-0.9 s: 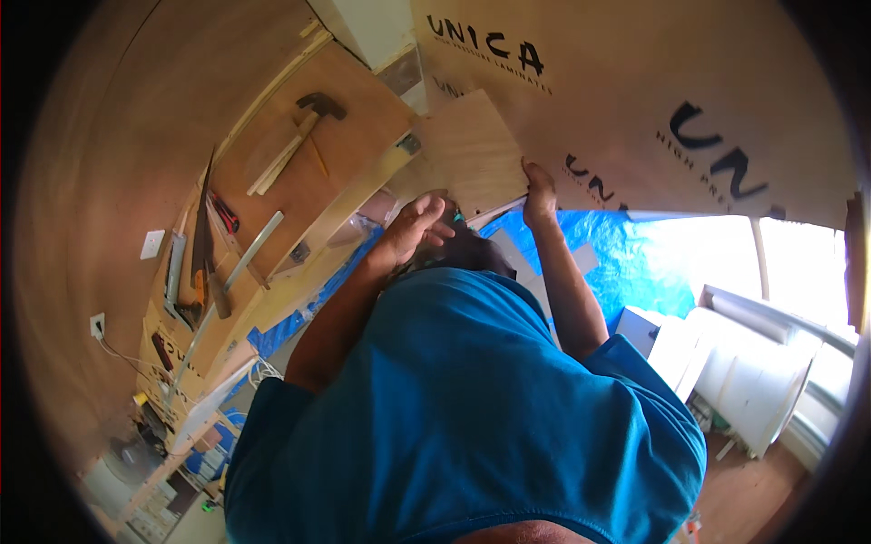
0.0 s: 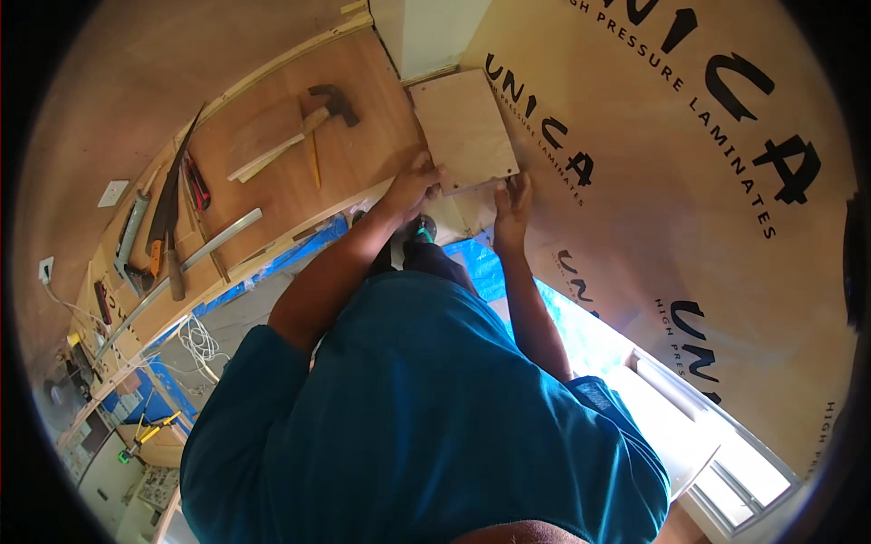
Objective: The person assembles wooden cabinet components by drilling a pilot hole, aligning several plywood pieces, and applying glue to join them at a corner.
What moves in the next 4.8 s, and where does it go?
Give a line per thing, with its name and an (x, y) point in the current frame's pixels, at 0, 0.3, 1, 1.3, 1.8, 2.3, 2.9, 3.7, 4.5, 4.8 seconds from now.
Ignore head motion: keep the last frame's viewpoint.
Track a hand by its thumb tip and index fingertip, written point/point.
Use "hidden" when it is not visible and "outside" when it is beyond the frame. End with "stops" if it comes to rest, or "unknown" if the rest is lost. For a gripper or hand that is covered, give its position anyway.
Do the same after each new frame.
small rectangular plywood panel: (463, 129) (451, 117) (452, 107) (448, 107) (448, 109) (451, 111) (454, 110) (462, 114) (447, 104) (445, 104)
left hand: (442, 169)/(444, 163) (439, 157)/(438, 153) (445, 142)/(444, 142) (437, 148)/(431, 143) (418, 121)/(406, 86) (429, 124)/(407, 83) (426, 120)/(413, 83) (466, 96)/(455, 96) (482, 119)/(468, 125) (466, 120)/(454, 124)
right hand: (497, 183)/(523, 167) (481, 174)/(503, 177) (457, 131)/(460, 130) (450, 133)/(467, 132) (451, 137)/(473, 138) (449, 139)/(469, 139) (445, 136)/(486, 141) (454, 140)/(490, 140) (439, 154)/(478, 151) (445, 145)/(476, 140)

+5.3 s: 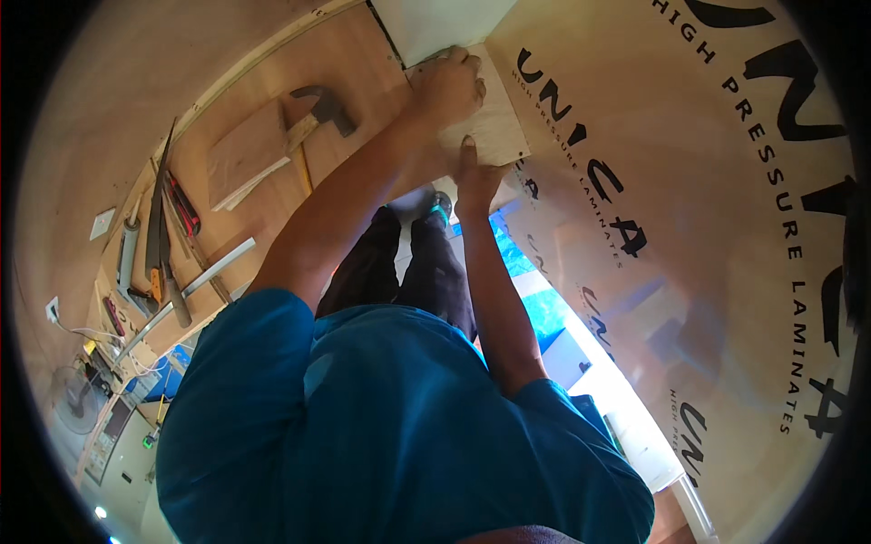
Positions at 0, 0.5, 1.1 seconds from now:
left hand: (478, 83)/(471, 69) (434, 86)/(432, 64) (367, 276)/(362, 276)
right hand: (467, 141)/(513, 147) (503, 163)/(508, 159) (443, 178)/(438, 138)

